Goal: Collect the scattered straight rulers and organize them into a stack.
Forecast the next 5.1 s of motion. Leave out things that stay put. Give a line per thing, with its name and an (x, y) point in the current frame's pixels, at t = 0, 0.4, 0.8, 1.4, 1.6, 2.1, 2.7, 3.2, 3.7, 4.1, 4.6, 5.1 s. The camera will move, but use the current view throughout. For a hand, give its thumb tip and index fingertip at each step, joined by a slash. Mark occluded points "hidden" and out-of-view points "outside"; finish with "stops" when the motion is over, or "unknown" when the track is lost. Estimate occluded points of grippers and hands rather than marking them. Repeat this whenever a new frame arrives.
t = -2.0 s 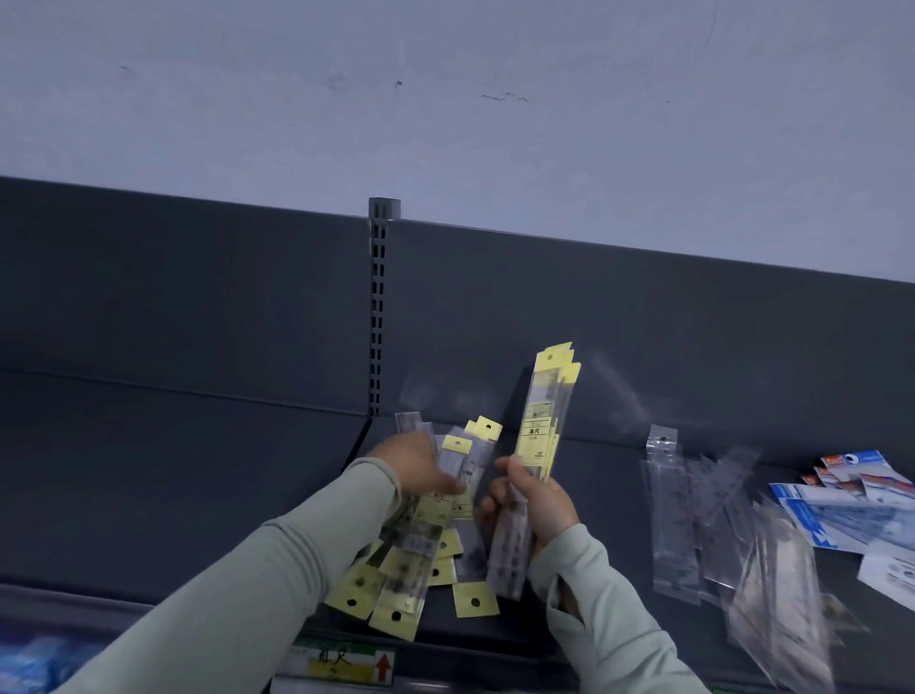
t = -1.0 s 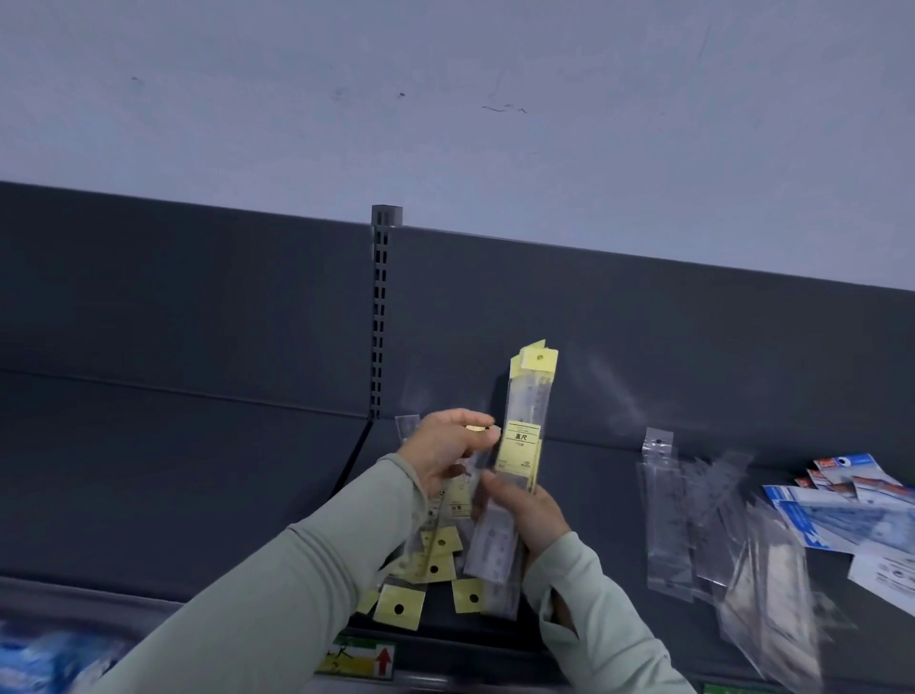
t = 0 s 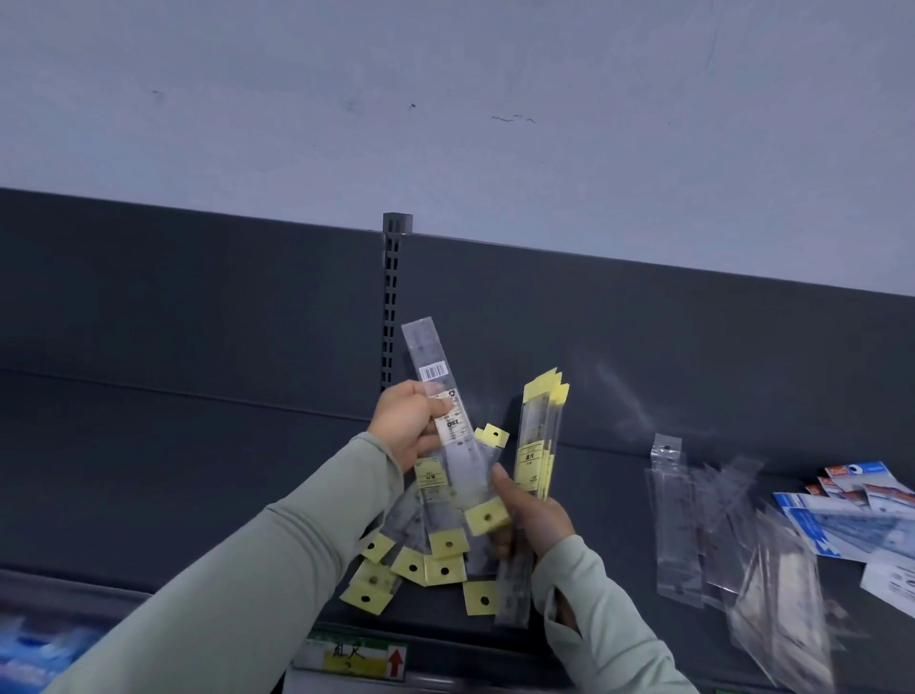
stack of yellow-tagged clear rulers: (530, 489) (521, 478) (524, 478) (518, 474) (518, 474) (522, 481) (519, 486) (507, 485) (521, 491) (526, 491) (510, 492) (525, 492)
clear ruler with yellow tag: (453, 426) (457, 437) (444, 397) (501, 460) hidden hidden hidden hidden hidden hidden hidden hidden
clear ruler with yellow tag: (435, 486) (435, 486) (435, 486) (435, 486) (434, 494) (428, 476) (422, 442) (481, 471) hidden hidden hidden hidden
clear ruler with yellow tag: (409, 508) (409, 508) (409, 508) (409, 508) (409, 508) (409, 508) (409, 508) (423, 495) (433, 486) (451, 436) (467, 481) (486, 488)
left hand: (448, 407)/(447, 395) (418, 420)/(461, 383) (438, 400)/(436, 412) (499, 443)/(498, 459) (449, 452)/(456, 445) (429, 472)/(413, 473) (405, 417)/(425, 433) (480, 454)/(499, 450) (444, 497)/(423, 488) (447, 452)/(469, 443) (474, 447)/(489, 461) (475, 443)/(462, 438)
right hand: (482, 471)/(490, 499) (471, 490)/(478, 500) (521, 439)/(473, 479) (490, 442)/(461, 464) (479, 466)/(490, 487) (483, 476)/(490, 489) (509, 451)/(485, 483) (468, 471)/(460, 482) (486, 485)/(486, 492) (489, 481)/(481, 483) (485, 464)/(465, 489) (475, 499)/(466, 496)

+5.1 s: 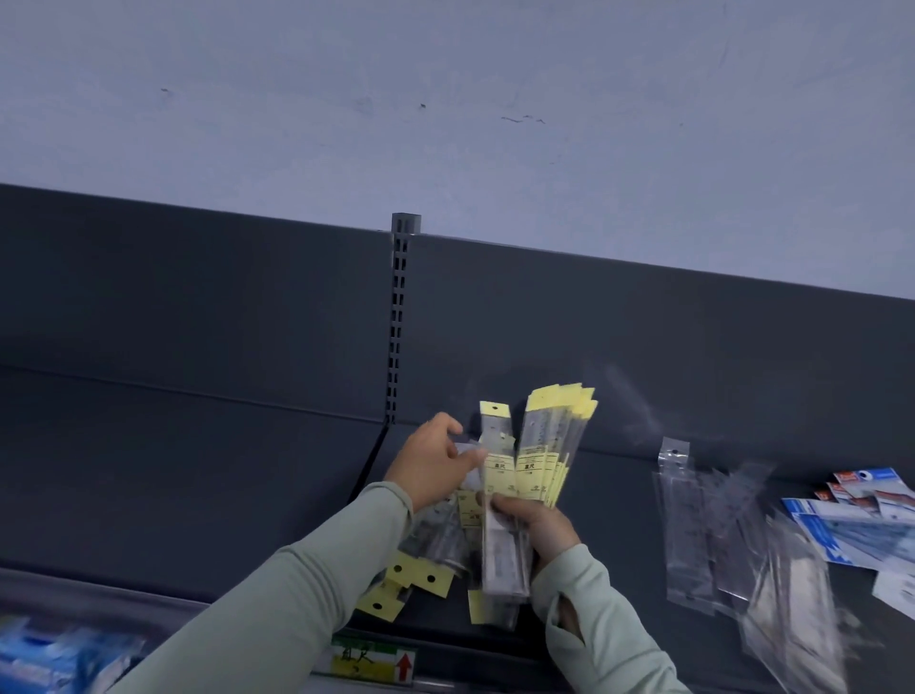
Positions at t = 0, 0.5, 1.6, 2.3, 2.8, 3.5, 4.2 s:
stack of yellow-tagged clear rulers: (535, 497) (546, 500) (554, 499) (539, 494) (531, 501) (524, 504) (534, 512)
clear ruler with yellow tag: (481, 526) (484, 528) (461, 523) (512, 469) hidden hidden hidden
clear ruler with yellow tag: hidden hidden hidden hidden (417, 501) (488, 468) hidden
left hand: (484, 447)/(470, 441) (472, 509)/(488, 476) (462, 530)/(446, 508) (509, 452)/(509, 455) (438, 511)/(414, 500) (466, 441)/(502, 445) (448, 511)/(421, 495)
right hand: (484, 503)/(475, 500) (512, 489)/(506, 488) (519, 491)/(513, 486) (528, 448)/(480, 474) (499, 486)/(492, 493) (512, 452)/(458, 473) (501, 492)/(503, 502)

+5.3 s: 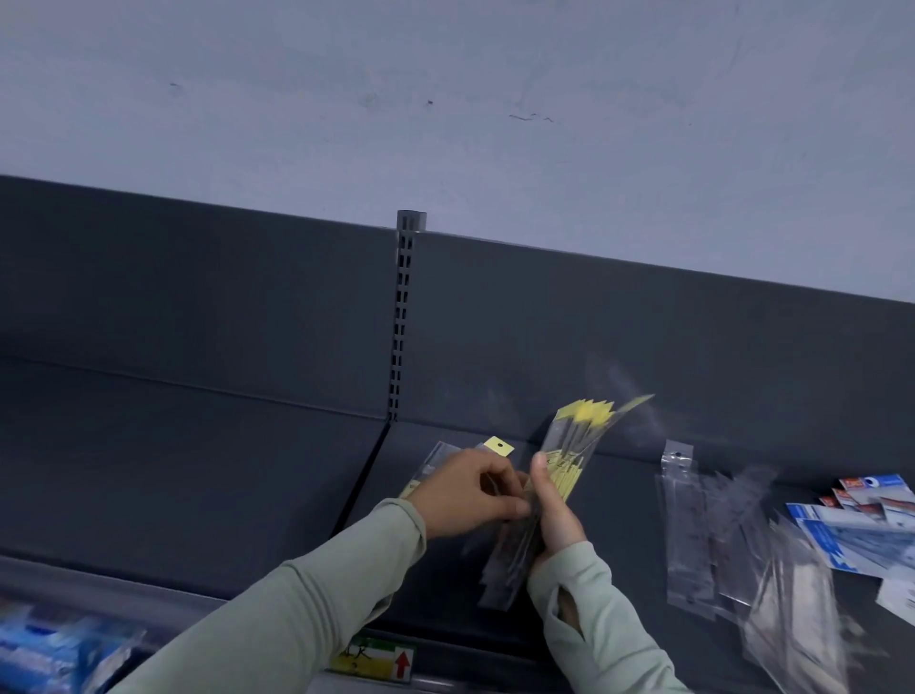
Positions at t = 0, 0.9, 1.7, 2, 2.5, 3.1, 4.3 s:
stack of yellow-tagged clear rulers: (546, 498) (537, 503) (538, 505) (534, 503) (534, 498) (528, 499) (514, 494)
clear ruler with yellow tag: (483, 455) (458, 440) hidden hidden hidden hidden hidden
clear ruler with yellow tag: (449, 524) (449, 524) (447, 520) (437, 484) (514, 476) (503, 462) (482, 455)
left hand: (526, 504)/(521, 506) (452, 456)/(445, 449) (460, 523)/(431, 500) (446, 491)/(440, 485) (510, 468)/(505, 450) (495, 457)/(486, 463) (500, 417)/(493, 436)
right hand: (528, 450)/(494, 471) (521, 457)/(500, 486) (507, 477)/(504, 489) (503, 477)/(502, 492) (505, 467)/(489, 475) (493, 482)/(482, 480) (483, 473)/(464, 469)

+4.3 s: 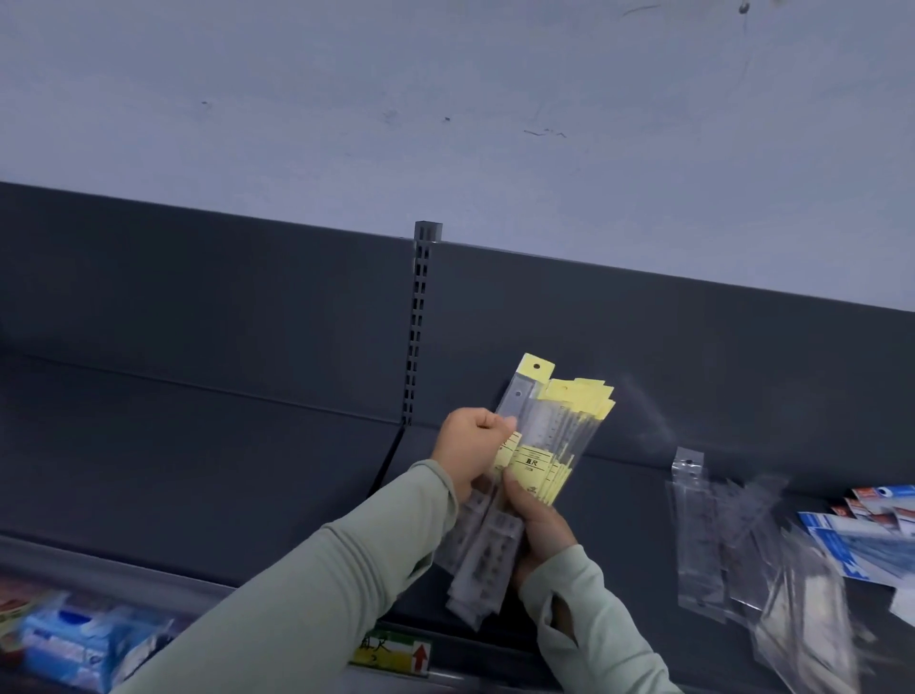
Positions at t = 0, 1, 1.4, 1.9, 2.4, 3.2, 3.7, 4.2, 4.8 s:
stack of yellow-tagged clear rulers: (528, 495) (529, 510) (521, 508) (524, 505) (528, 513) (527, 500) (507, 482) (485, 491) (482, 494)
clear ruler with yellow tag: hidden (431, 500) (482, 458) (514, 497) hidden hidden hidden hidden hidden
clear ruler with yellow tag: hidden hidden (432, 507) (432, 507) (432, 506) (407, 481) (481, 467) hidden hidden
left hand: (515, 420)/(508, 439) (434, 493)/(435, 495) (476, 439)/(493, 442) (436, 461)/(460, 444) (423, 518)/(409, 503) (384, 473)/(406, 475) (462, 442)/(470, 445) (464, 472)/(470, 455) (449, 504)/(430, 479)
right hand: (498, 474)/(479, 471) (494, 487)/(499, 493) (507, 459)/(465, 480) (489, 495)/(483, 492) (501, 490)/(496, 494) (491, 488)/(491, 495) (478, 460)/(461, 490) (486, 540)/(464, 522) (526, 516)/(546, 462)

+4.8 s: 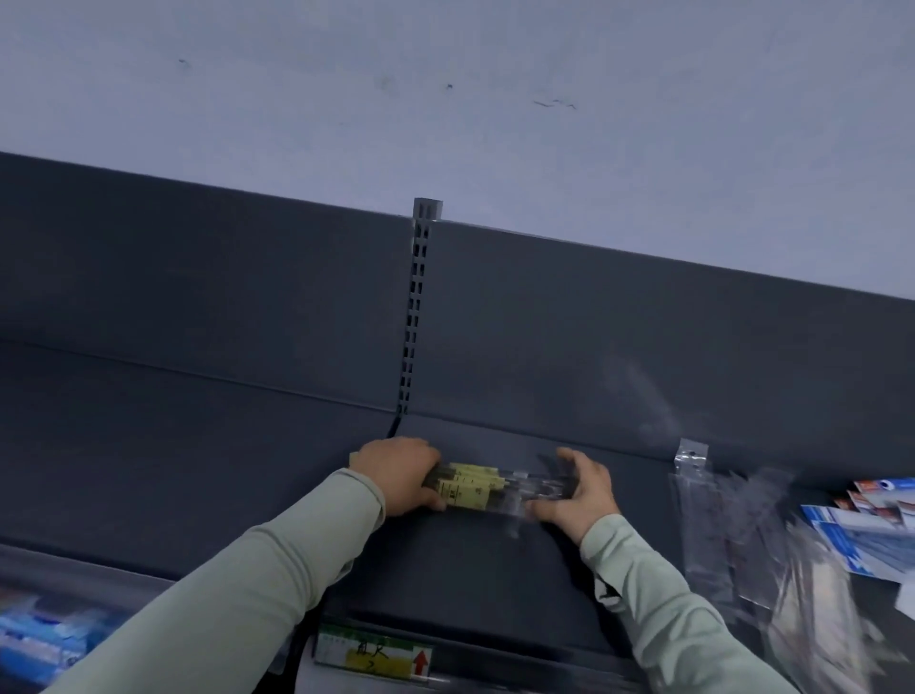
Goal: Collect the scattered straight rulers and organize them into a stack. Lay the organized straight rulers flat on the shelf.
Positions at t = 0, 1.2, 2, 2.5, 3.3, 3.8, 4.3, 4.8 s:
stack of yellow-tagged clear rulers: (483, 488) (483, 478) (482, 464) (485, 440) (478, 442) (479, 452) stops
left hand: (449, 499)/(429, 472) (436, 474)/(429, 439) (416, 451)/(421, 423) (426, 426)/(427, 402) (465, 470)/(456, 424) (463, 485)/(448, 440) (463, 453)/(444, 416) (472, 462)/(444, 425)
right hand: (529, 512)/(549, 454) (566, 500)/(578, 457) (563, 483)/(564, 452) (558, 452)/(568, 434) (523, 462)/(529, 437) (518, 486)/(528, 454) (516, 454)/(528, 434) (514, 459)/(525, 440)

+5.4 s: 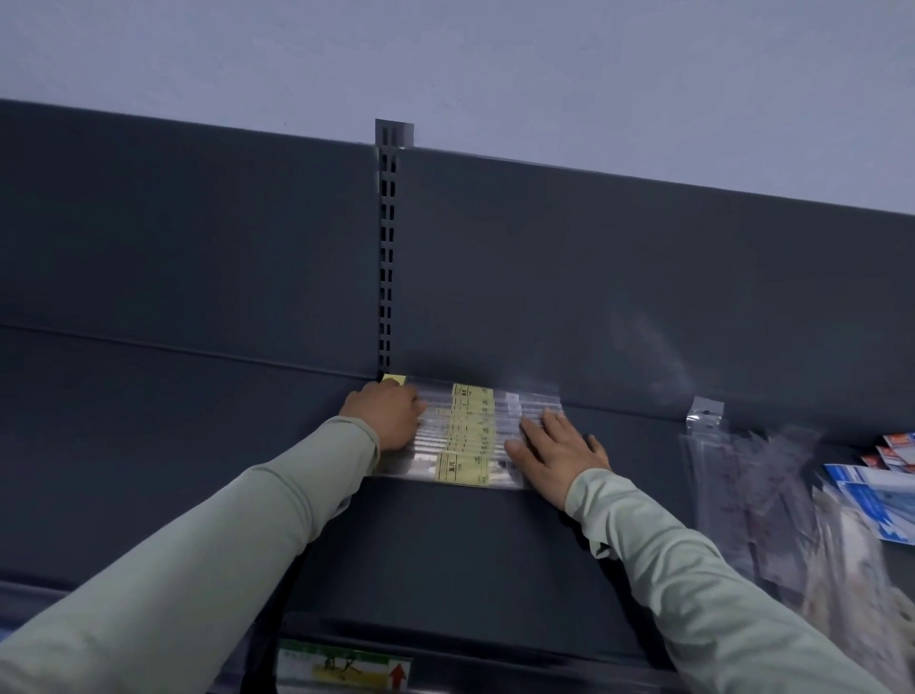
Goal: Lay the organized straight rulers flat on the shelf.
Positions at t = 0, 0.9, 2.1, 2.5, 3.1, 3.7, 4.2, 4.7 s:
left hand: (421, 400)/(415, 402) (418, 374)/(421, 371) (435, 467)/(445, 426) (457, 517)/(434, 441) (416, 463)/(403, 437) (363, 411)/(360, 365) (362, 414)/(364, 364) (366, 413)/(371, 376)
right hand: (509, 441)/(522, 415) (511, 424)/(525, 403) (504, 465)/(509, 426) (502, 502)/(515, 450) (534, 477)/(543, 438) (545, 422)/(563, 401) (551, 418)/(564, 398) (562, 430)/(574, 399)

